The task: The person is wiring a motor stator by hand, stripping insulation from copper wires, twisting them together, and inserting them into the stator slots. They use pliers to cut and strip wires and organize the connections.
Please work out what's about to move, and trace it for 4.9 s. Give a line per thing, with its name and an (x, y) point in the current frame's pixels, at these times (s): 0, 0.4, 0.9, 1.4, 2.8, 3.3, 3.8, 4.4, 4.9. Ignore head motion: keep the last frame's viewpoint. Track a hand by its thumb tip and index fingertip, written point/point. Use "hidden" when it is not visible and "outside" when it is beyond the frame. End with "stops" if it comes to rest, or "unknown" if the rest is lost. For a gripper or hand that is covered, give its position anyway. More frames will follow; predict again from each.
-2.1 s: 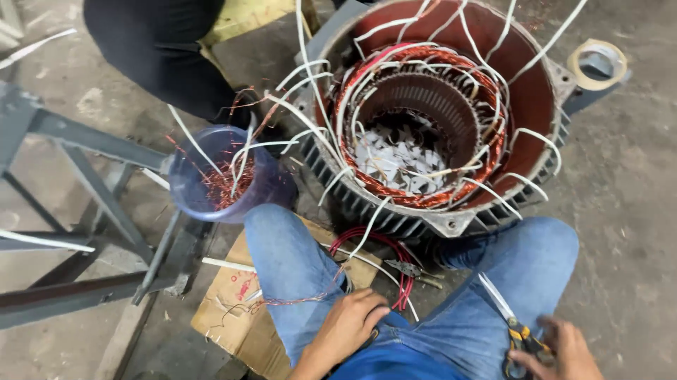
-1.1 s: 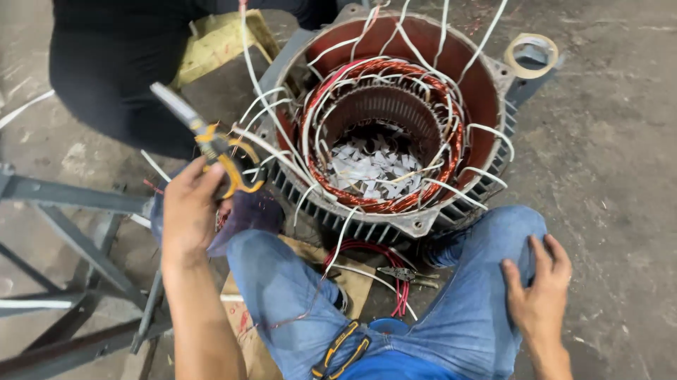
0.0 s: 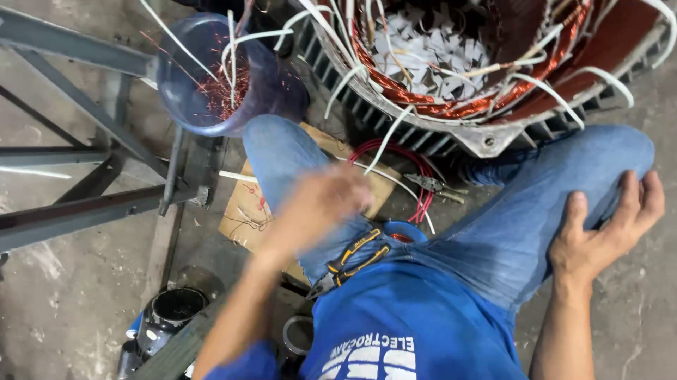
yellow-and-black pliers: (347, 264) (378, 249) (569, 251) outside hidden hidden hidden hidden hidden
thick red cable: (394, 149) (394, 149) (394, 149) (394, 149) (394, 149) (394, 149) (394, 149) (393, 166) (508, 285)
left hand: (371, 195)/(372, 192) (380, 243)/(379, 227) (515, 194)/(504, 194) (610, 237)/(616, 238) (425, 176)/(426, 177) (400, 198)/(401, 190) (376, 206)/(369, 203) (407, 211)/(411, 201) (471, 221)/(481, 215)
right hand: (577, 194)/(628, 172) (581, 204)/(606, 188) (541, 300)/(541, 275) outside (676, 128)/outside (635, 121)/(652, 114) (487, 209)/(487, 204) (423, 233)/(431, 232) (496, 198)/(494, 205)

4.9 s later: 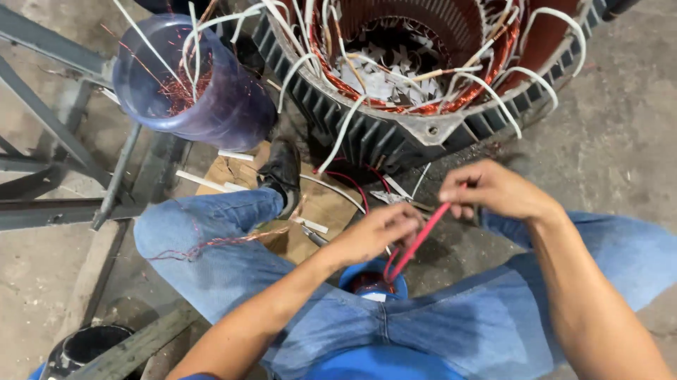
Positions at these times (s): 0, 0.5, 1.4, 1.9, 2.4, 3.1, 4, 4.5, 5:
thick red cable: (420, 239) (358, 167) (354, 168) (351, 172) (338, 160) (346, 160) (350, 171) (349, 167) (304, 184)
metal wire stripper: (397, 198) (409, 205) (456, 249) (387, 194) (360, 168) (369, 173) (381, 174) (376, 180) (379, 193)
left hand: (417, 228)/(427, 224) (376, 196)/(381, 187) (347, 167)/(350, 176) (356, 170)/(361, 168) (341, 155)/(343, 157) (353, 157)/(354, 160) (363, 170)/(362, 174) (354, 166)/(357, 171) (364, 188)/(362, 191)
right hand: (440, 204)/(439, 213) (410, 223)/(419, 214) (441, 272)/(433, 252) (373, 210)/(370, 195) (347, 187)/(348, 160) (356, 189)/(358, 158) (370, 189)/(375, 186) (358, 201)/(362, 180) (369, 220)/(365, 198)

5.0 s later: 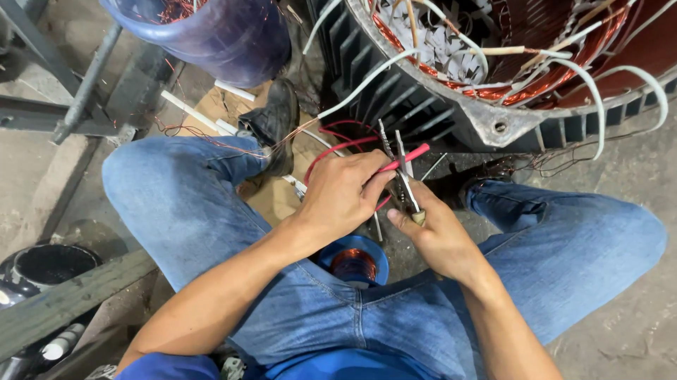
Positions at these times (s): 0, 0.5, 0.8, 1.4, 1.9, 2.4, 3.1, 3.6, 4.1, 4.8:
thick red cable: (323, 157) (279, 173) (280, 172) (301, 173) (299, 170) (358, 183) (409, 166) (397, 167) (385, 184) (285, 110)
metal wire stripper: (404, 182) (389, 200) (390, 197) (400, 192) (406, 194) (399, 182) (414, 177) (411, 176) (410, 192) (428, 199)
left hand: (392, 175)/(387, 177) (370, 199)/(373, 199) (375, 197)/(373, 201) (387, 189)/(389, 178) (391, 191)/(397, 185) (389, 185)/(389, 166) (403, 179)/(407, 159) (397, 169)/(412, 176) (387, 188)/(388, 199) (253, 135)/(262, 114)
right hand: (385, 210)/(384, 182) (379, 221)/(378, 207) (384, 216)/(382, 210) (383, 211)/(386, 184) (383, 211)/(387, 212) (384, 208)/(385, 174) (387, 200)/(393, 156) (392, 193)/(403, 153) (391, 224)/(380, 204) (414, 238)/(399, 194)

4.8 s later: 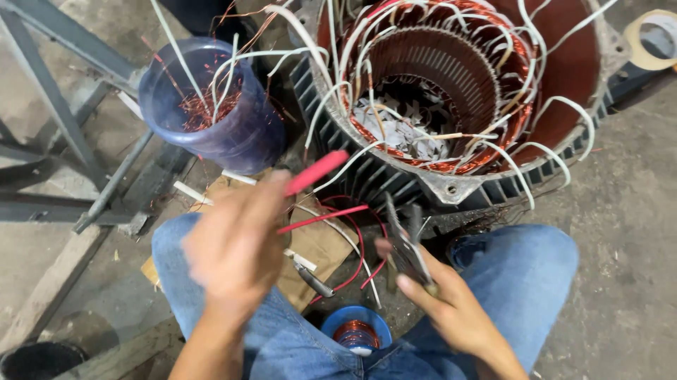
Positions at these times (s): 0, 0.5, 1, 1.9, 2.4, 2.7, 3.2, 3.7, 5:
thick red cable: (296, 185) (315, 208) (330, 225) (415, 224) (435, 239) (447, 258) (397, 232) (226, 240) (328, 180)
metal wire stripper: (406, 248) (431, 356) (424, 366) (424, 366) (424, 366) (424, 366) (419, 361) outside (392, 240)
right hand: (399, 282)/(384, 247) (456, 369)/(460, 356) (512, 291)/(520, 261) (436, 186)/(417, 211) (461, 228)/(450, 214) (449, 254)/(447, 253) (439, 360)/(443, 340) outside/(455, 368) (312, 266)/(310, 261)

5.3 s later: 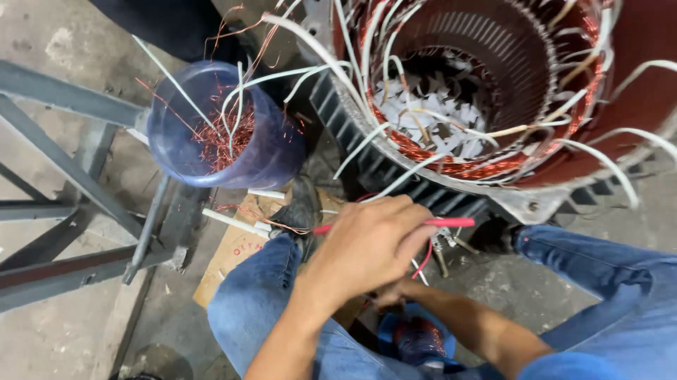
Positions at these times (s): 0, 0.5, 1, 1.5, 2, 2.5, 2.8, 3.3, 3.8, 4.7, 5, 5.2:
thick red cable: (425, 223) (448, 207) (409, 160) (396, 161) (396, 162) (395, 163) (393, 164) (391, 164) (392, 163) (386, 157) stops
gray-handled knife: hidden (616, 274) (615, 249) (577, 222) (567, 220) (568, 214) (569, 212) (568, 213) (590, 226) (572, 208) stops
left hand: (430, 229)/(423, 228) (465, 214)/(472, 202) (526, 203)/(527, 198) (525, 202)/(522, 192) (524, 201)/(519, 191) (517, 201)/(504, 185) (517, 198)/(506, 183) (520, 198)/(503, 187) (519, 197)/(505, 186) (501, 188)/(489, 181) stops
right hand: (387, 300)/(382, 296) (567, 268)/(560, 267) (593, 248)/(584, 230) (574, 220)/(578, 218) (581, 218)/(577, 214) (565, 217)/(580, 214) (565, 220)/(588, 220) (577, 226)/(598, 228) (586, 235)/(614, 242) (575, 220)/(600, 226) (588, 223)/(602, 227) (587, 225)/(604, 228)

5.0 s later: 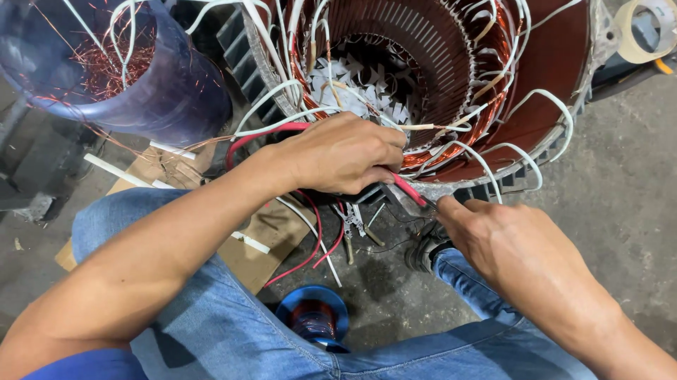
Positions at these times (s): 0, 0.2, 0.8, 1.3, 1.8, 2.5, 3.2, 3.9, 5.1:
gray-handled knife: (431, 205) (434, 207) (435, 210) (437, 210) (444, 199) (421, 196) stops
right hand: (454, 225)/(463, 230) (453, 226)/(465, 231) (451, 234)/(458, 231) (444, 230)/(448, 218) (457, 219)/(479, 229) (434, 216)/(452, 215) (432, 213)/(450, 216) (432, 217)/(447, 215) (438, 214)/(455, 215)

